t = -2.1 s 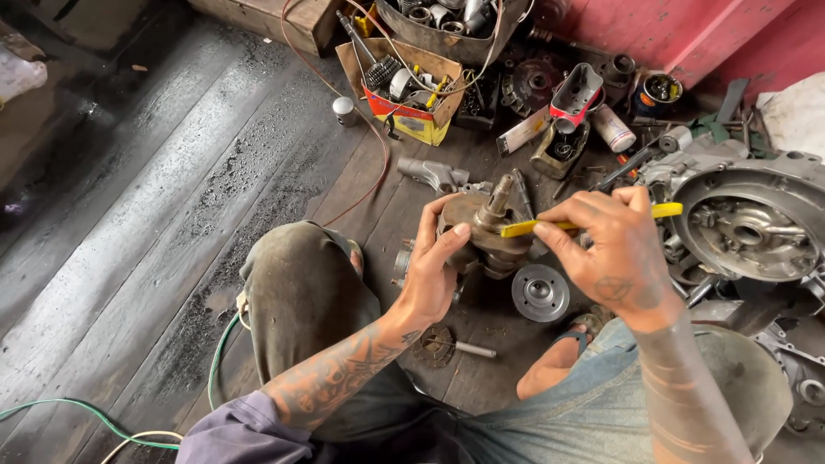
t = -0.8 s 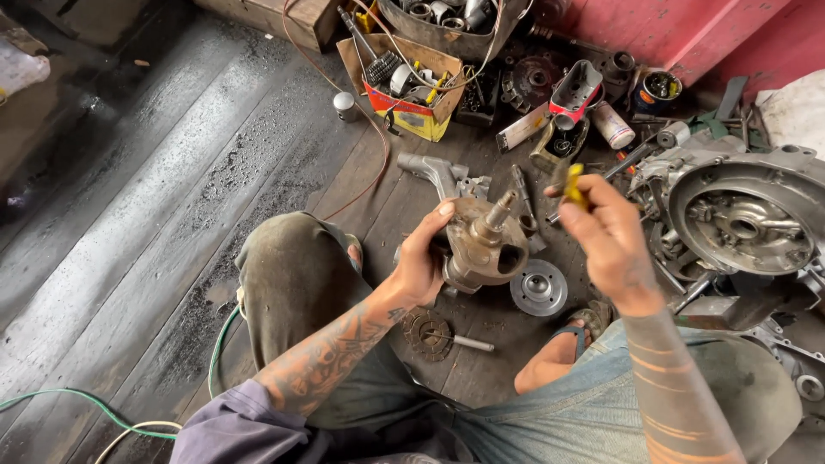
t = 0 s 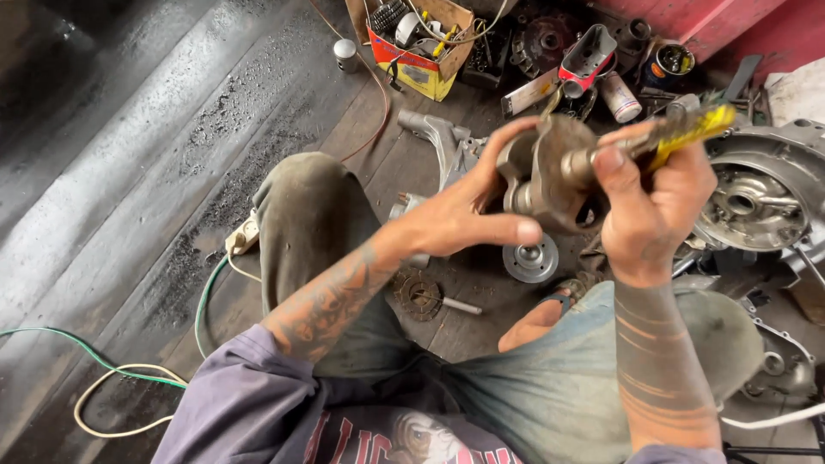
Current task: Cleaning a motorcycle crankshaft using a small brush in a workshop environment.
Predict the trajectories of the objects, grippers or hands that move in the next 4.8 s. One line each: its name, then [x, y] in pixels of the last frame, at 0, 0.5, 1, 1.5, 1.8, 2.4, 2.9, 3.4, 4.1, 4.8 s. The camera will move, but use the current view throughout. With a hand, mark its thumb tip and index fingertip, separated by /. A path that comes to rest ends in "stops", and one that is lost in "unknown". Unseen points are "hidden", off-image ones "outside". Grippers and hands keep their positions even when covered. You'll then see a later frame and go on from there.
metal crankshaft: [557, 174] [465, 127] [425, 130] [399, 151] [412, 169] [437, 154] [538, 113] [546, 145] [533, 136] [530, 139]
yellow-handled wire brush: [677, 139] [547, 70] [492, 56] [452, 94] [454, 97] [501, 122] [644, 81] [699, 122] [639, 148] [651, 146]
left hand: [531, 240]/[541, 121] [485, 211]/[443, 71] [445, 201]/[408, 61] [427, 219]/[394, 87] [453, 226]/[418, 99] [472, 212]/[452, 155] [574, 147]/[563, 82] [562, 191]/[563, 128] [561, 182]/[561, 121] [558, 182]/[558, 124]
right hand: [606, 153]/[611, 147] [480, 101]/[493, 97] [439, 96]/[451, 91] [398, 128]/[415, 117] [404, 134]/[424, 121] [439, 130]/[462, 119] [618, 101]/[611, 69] [668, 151]/[646, 138] [591, 164]/[594, 149] [593, 149]/[597, 148]

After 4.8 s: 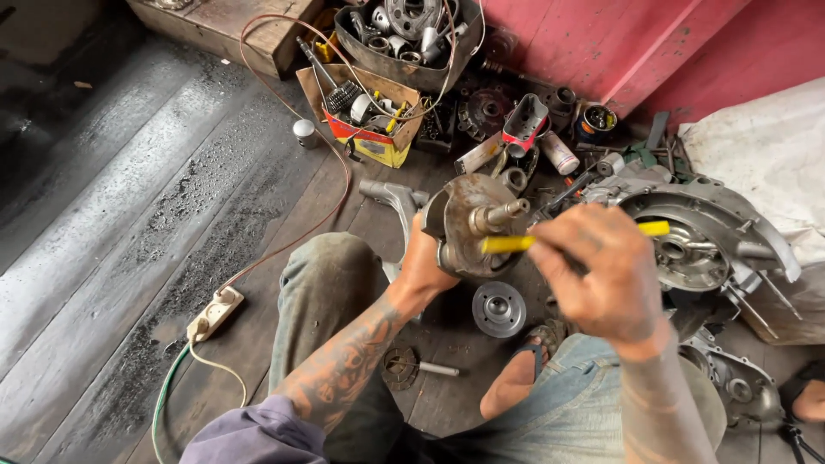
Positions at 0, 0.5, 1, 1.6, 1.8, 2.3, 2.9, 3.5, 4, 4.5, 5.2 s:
metal crankshaft: [474, 226] [472, 220] [478, 228] [483, 233] [482, 233] [481, 232] [482, 231] [482, 231] [477, 227] [477, 233] [485, 267]
yellow-handled wire brush: [572, 237] [561, 244] [568, 232] [564, 235] [553, 245] [554, 242] [584, 219] [577, 231] [612, 217] [641, 203] [630, 214]
left hand: [503, 263]/[496, 212] [503, 261]/[497, 211] [506, 261]/[500, 211] [505, 264]/[501, 215] [505, 262]/[501, 214] [504, 262]/[500, 214] [503, 264]/[502, 217] [502, 264]/[501, 217] [499, 263]/[500, 218] [492, 265]/[494, 222] [506, 276]/[514, 245]
right hand: [526, 240]/[530, 238] [515, 252]/[517, 249] [514, 248]/[519, 247] [514, 256]/[514, 252] [503, 268]/[503, 264] [507, 266]/[505, 259] [534, 234]/[535, 226] [524, 251]/[527, 249] [560, 230]/[560, 228] [589, 218]/[587, 216] [580, 233]/[575, 232]

